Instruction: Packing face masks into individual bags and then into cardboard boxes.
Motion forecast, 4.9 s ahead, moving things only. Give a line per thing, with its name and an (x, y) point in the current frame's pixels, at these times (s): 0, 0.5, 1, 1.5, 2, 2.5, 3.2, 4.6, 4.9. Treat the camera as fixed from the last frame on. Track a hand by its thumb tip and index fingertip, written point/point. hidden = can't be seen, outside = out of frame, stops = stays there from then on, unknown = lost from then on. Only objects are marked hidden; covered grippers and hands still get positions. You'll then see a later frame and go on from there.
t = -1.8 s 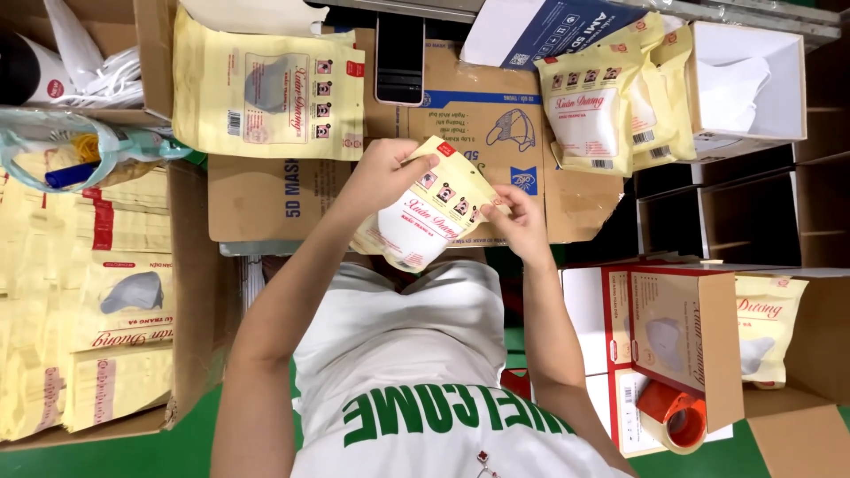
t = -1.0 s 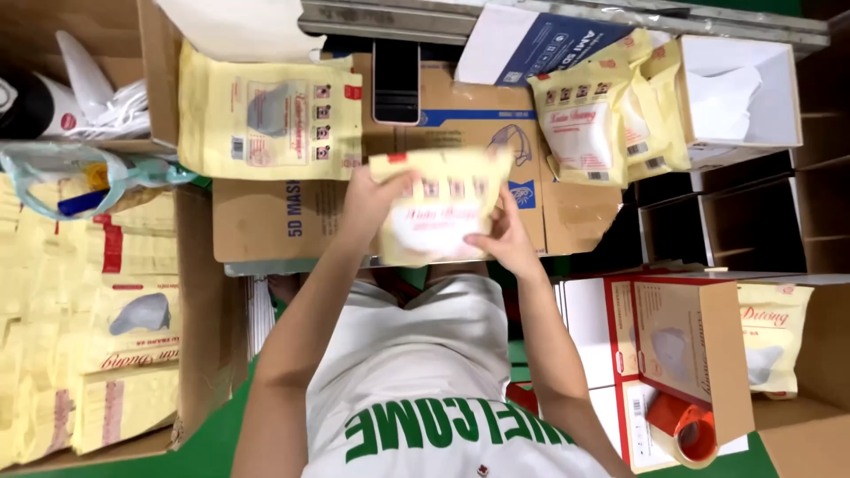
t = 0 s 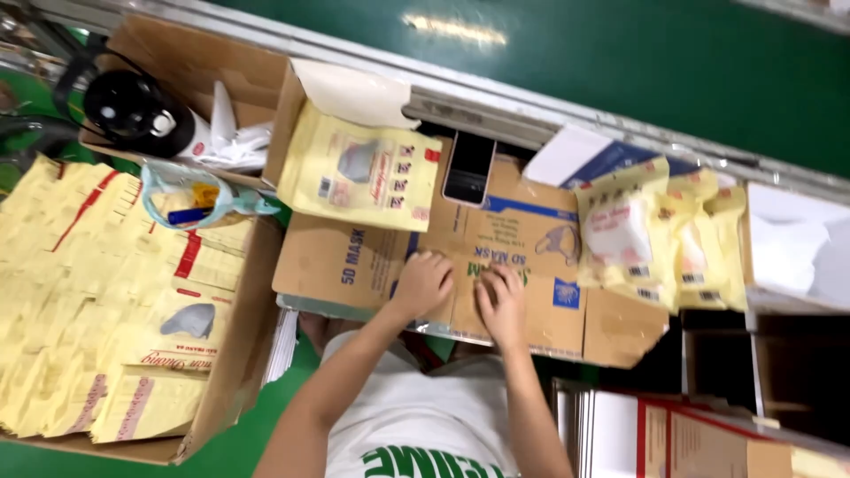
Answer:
yellow mask bag: (365, 173) (365, 173) (365, 173) (365, 173) (365, 173) (365, 173) (365, 173) (484, 253) (468, 304)
stack of white face masks: hidden outside outside (543, 134) (480, 244) (493, 273) (493, 252) (536, 297) (541, 309)
left hand: (452, 276)/(449, 270) (452, 275)/(450, 272) (379, 36)/outside (501, 154)/(505, 131) (462, 262)/(462, 249) (488, 304)/(476, 219) (484, 275)/(481, 255) (499, 285)/(500, 256) (493, 308)/(489, 287)
right hand: (479, 284)/(484, 273) (488, 286)/(490, 281) (490, 282)/(492, 278) (494, 266)/(549, 240) (519, 292)/(527, 275) (499, 296)/(511, 273) (505, 283)/(510, 264) (529, 297)/(551, 282) (528, 312)/(548, 281)

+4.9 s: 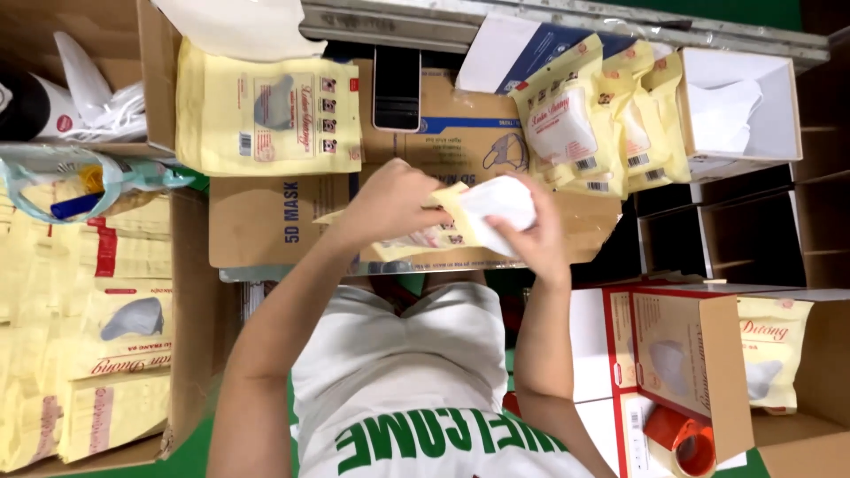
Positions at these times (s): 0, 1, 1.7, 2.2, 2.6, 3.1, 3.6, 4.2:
yellow mask bag: (564, 121) (564, 121) (564, 121) (593, 116) outside (793, 331) hidden hidden
yellow mask bag: (418, 226) (419, 230) (500, 105) (543, 113) (597, 145) (659, 176) outside (803, 357)
stack of white face masks: (497, 212) (408, 249) (498, 119) (542, 145) (589, 177) (638, 221) outside hidden
bunch of filled yellow mask bags: (644, 117) (644, 117) (628, 109) (640, 105) outside (781, 306) hidden hidden
small printed cardboard box: (724, 361) (724, 361) (724, 361) (724, 361) (724, 361) (724, 361) (724, 361) (698, 388)
left hand: (447, 223)/(439, 202) (444, 208)/(442, 195) (506, 117)/(459, 63) (531, 126)/(518, 51) (561, 161)/(557, 82) (614, 196)/(615, 115) outside (693, 423)/(713, 416)
right hand: (484, 219)/(499, 181) (467, 222)/(467, 219) (587, 178)/(672, 172) (608, 146)/(667, 131) outside (756, 335)/(780, 308) outside (712, 374)/(765, 326)

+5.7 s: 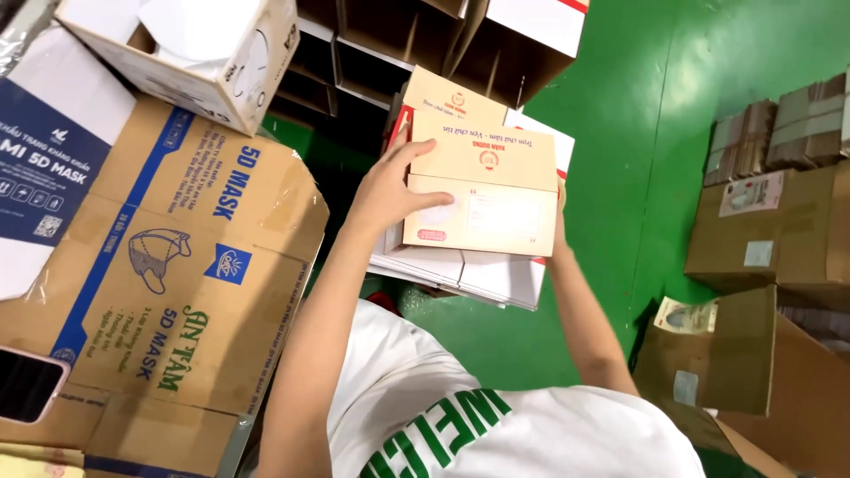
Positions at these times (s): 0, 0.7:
left hand: (448, 204)/(430, 143) (440, 213)/(408, 132)
right hand: (525, 192)/(541, 168) (553, 160)/(527, 149)

